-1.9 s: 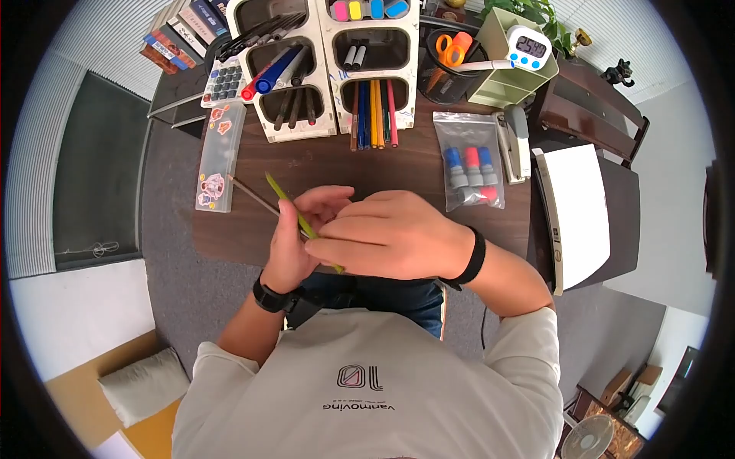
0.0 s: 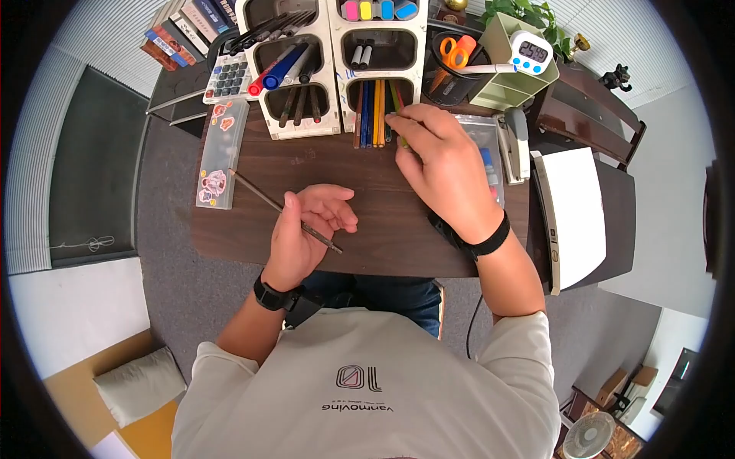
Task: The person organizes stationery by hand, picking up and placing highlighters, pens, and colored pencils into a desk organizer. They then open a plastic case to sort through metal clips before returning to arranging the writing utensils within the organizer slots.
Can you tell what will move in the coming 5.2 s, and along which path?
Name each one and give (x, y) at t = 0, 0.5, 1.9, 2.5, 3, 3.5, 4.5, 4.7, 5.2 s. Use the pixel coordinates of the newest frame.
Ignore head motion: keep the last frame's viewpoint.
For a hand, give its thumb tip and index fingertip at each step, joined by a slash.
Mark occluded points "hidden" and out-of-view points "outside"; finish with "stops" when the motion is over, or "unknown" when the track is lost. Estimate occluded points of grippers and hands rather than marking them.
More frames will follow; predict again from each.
brown colored pencil: hidden (286, 211) (291, 214) (328, 215) (407, 127) (397, 112) (387, 118) (388, 116) hidden
right hand: (407, 146)/(398, 120) (403, 158)/(400, 134) (398, 168)/(390, 141) (370, 243)/(349, 232) (418, 145)/(413, 128) (404, 147)/(404, 126) (387, 161)/(390, 134) (387, 160)/(393, 132) (375, 88)/(367, 55)

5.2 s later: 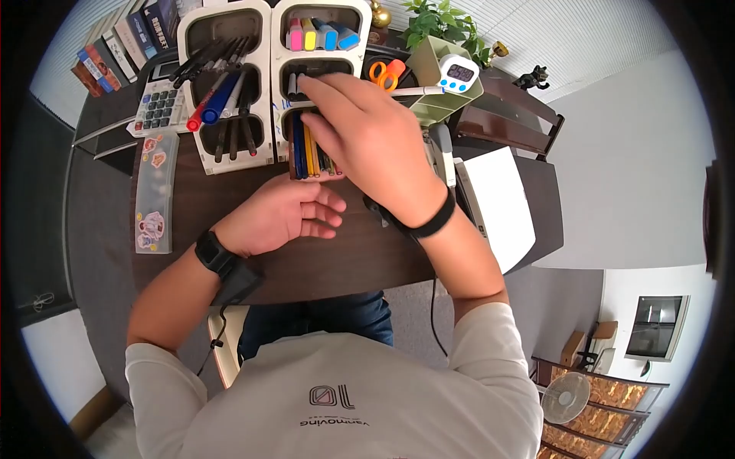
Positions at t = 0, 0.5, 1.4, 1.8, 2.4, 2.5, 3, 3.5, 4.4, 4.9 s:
pair of white markers with black caps: (294, 83) (317, 127) (359, 207) (358, 216) (295, 81) (300, 83) stops
pink highlighter: (295, 34) (295, 34) (295, 34) (295, 34) (295, 34) (295, 34) (315, 118) (340, 212) (388, 212) (358, 227)
yellow highlighter: (310, 34) (310, 34) (310, 34) (310, 34) (310, 34) (310, 34) (314, 119) (324, 211) (342, 254) (323, 275)
pair of blue highlighters: (338, 37) (338, 37) (338, 37) (338, 37) (338, 37) (338, 37) (322, 132) (314, 223) (306, 223) (301, 216)
left hand: (311, 180)/(340, 182) (329, 225)/(351, 236) (326, 205)/(327, 220) (315, 198)/(315, 225) (313, 204)/(334, 222) (312, 202)/(333, 222) (305, 193)/(331, 221) (331, 236)/(354, 186) (342, 217)/(352, 206) (340, 225)/(337, 206)
right hand: (317, 121)/(313, 89) (294, 111)/(298, 91) (399, 221)/(393, 210) (393, 229)/(389, 208) (307, 110)/(294, 82) (304, 89)/(295, 59) (316, 55)/(285, 26) (367, 260)/(396, 240) (364, 253)/(382, 236) (349, 263)/(370, 252)

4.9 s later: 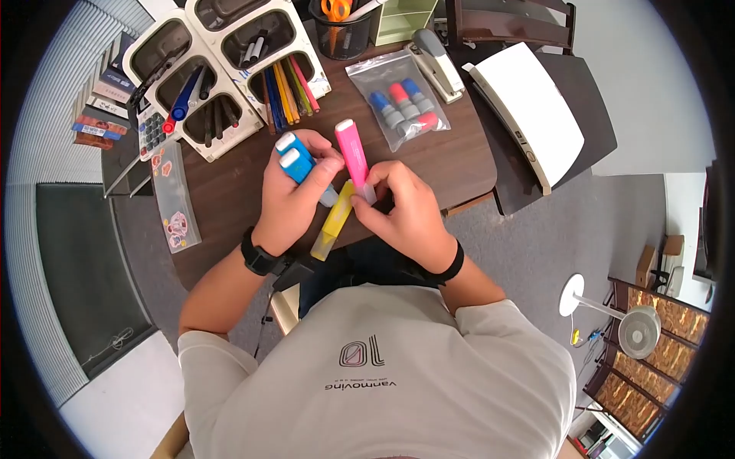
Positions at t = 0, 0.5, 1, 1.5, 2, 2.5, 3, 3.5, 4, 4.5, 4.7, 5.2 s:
pink highlighter: (355, 160) (391, 193) (333, 165) (325, 167) (339, 155) (342, 158) (329, 168) (305, 173) (304, 102) (207, 22) stops
yellow highlighter: (334, 220) (352, 206) (314, 174) (311, 176) (320, 159) (318, 164) (310, 173) (298, 185) (289, 116) (238, 38) (223, 14) (223, 14)
pair of blue highlighters: (303, 168) (333, 230) (302, 201) (301, 208) (299, 189) (294, 191) (299, 190) (290, 197) (271, 201) (273, 209) stops
left hand: (331, 162)/(322, 145) (352, 236)/(325, 219) (327, 180)/(313, 173) (303, 186)/(300, 169) (284, 177)/(285, 148) (281, 172)/(283, 160) (282, 176)/(289, 146) (280, 181)/(273, 154) (240, 195)/(248, 164) (240, 203)/(251, 174) (237, 203)/(251, 175) (245, 196)/(259, 184)
right hand: (358, 200)/(374, 183) (406, 217)/(419, 199) (353, 211)/(361, 187) (347, 209)/(355, 177) (359, 194)/(368, 165) (360, 192)/(372, 164) (356, 194)/(367, 166) (342, 205)/(336, 174) (337, 150)/(336, 108) (215, 33)/(184, 16) (213, 61)/(187, 30) (298, 237)/(284, 213)

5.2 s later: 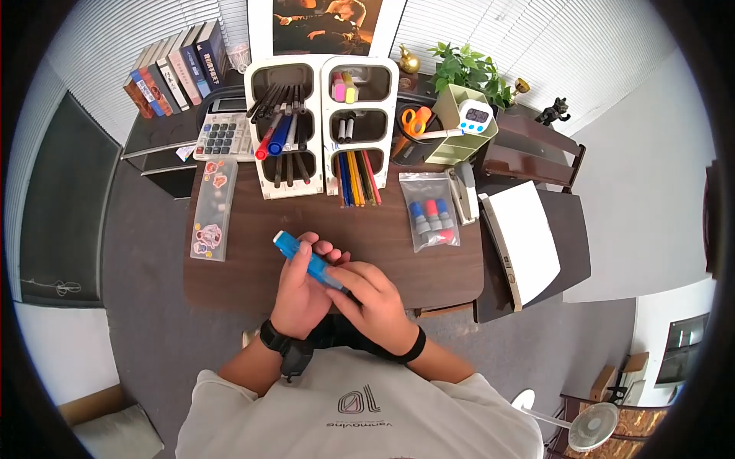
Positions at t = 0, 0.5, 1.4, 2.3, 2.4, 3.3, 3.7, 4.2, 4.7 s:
pair of blue highlighters: (310, 260) (316, 266) (369, 89) stops
thick blue marker: (280, 134) (280, 134) (280, 134) (283, 143) (283, 144) (370, 248) (352, 245) (301, 244) (304, 238)
red and white marker: (266, 139) (266, 139) (266, 139) (267, 138) (270, 151) (256, 260) (280, 275) (299, 252) (295, 242)
white marker with green end: (292, 132) (292, 132) (292, 132) hidden hidden (358, 251) (336, 256) (282, 264) (278, 256)
black marker: (302, 133) (302, 133) hidden hidden hidden hidden (336, 263) (292, 257) (287, 246)
left hand: (299, 243)/(314, 239) (277, 236)/(301, 250) (249, 246)/(265, 237) (251, 245)/(267, 237) (252, 245)/(271, 236) (297, 287)/(285, 248) (276, 276)/(273, 260) (319, 252)/(309, 230) (308, 245)/(306, 220)
right hand: (332, 293)/(333, 270) (345, 296)/(349, 274) (379, 112)/(373, 82) (288, 163)/(264, 151) (293, 180)/(274, 164) (392, 266)/(393, 261) (381, 268)/(381, 254) (337, 287)/(339, 269) (333, 280)/(338, 252)

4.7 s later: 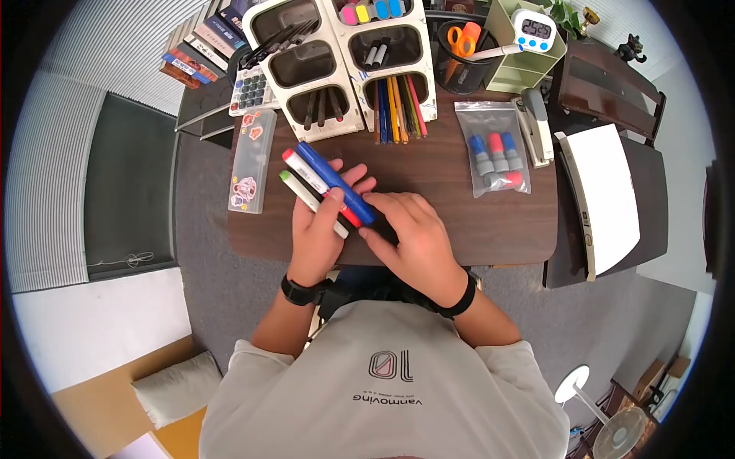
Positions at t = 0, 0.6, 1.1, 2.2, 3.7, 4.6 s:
thick blue marker: (335, 184) (322, 156) (289, 82) stops
red and white marker: (322, 188) (311, 189) (301, 187) (280, 86) stops
white marker with green end: (314, 204) (305, 201) (300, 198) (298, 202) (330, 79) hidden
black marker: (315, 194) (311, 196) (305, 192) (293, 195) (309, 70) (309, 70)
bunch of dark pencils: (279, 42) (279, 42) (279, 42) (279, 42) (279, 42) (251, 53)
left hand: (340, 191)/(340, 163) (304, 181)/(331, 157) (294, 188)/(312, 165) (281, 190)/(304, 166) (274, 187)/(316, 168) (282, 189)/(313, 176)
right hand: (369, 230)/(372, 198) (346, 210)/(339, 171) (296, 159)/(298, 128) (309, 215)/(301, 188) (326, 117)/(309, 91) (239, 68)/(243, 45)

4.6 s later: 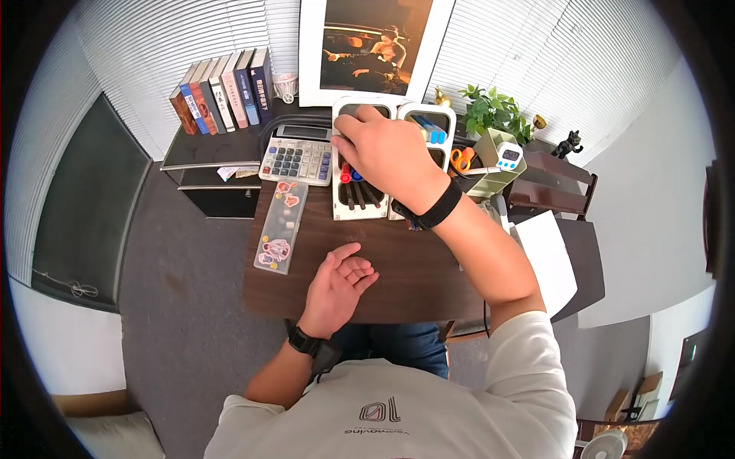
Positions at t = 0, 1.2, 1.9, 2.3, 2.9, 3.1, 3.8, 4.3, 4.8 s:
bunch of dark pencils: (339, 134) (322, 257) (350, 238) (352, 228) (329, 248) (330, 251) (331, 253) (324, 256) (331, 254)
dark pencil: hidden hidden hidden hidden (340, 244) (340, 246) (360, 132) (368, 128) (368, 128)
dark pencil: hidden hidden hidden hidden hidden hidden (339, 250) (335, 248) (402, 163)
left hand: (328, 253)/(357, 246) (343, 255)/(326, 242) (364, 255)/(347, 245) (360, 252)/(343, 238) (338, 246)/(345, 236) (340, 249)/(349, 239) (338, 250)/(351, 241) (338, 251)/(345, 240) (338, 247)/(347, 231)
right hand: (339, 145)/(348, 128) (533, 356)/(532, 354) (515, 413)/(501, 417) (532, 430)/(508, 438) (363, 291)/(366, 275) (371, 280)/(371, 269) (358, 141)/(361, 126) (366, 277)/(372, 271) (431, 194)/(435, 179)

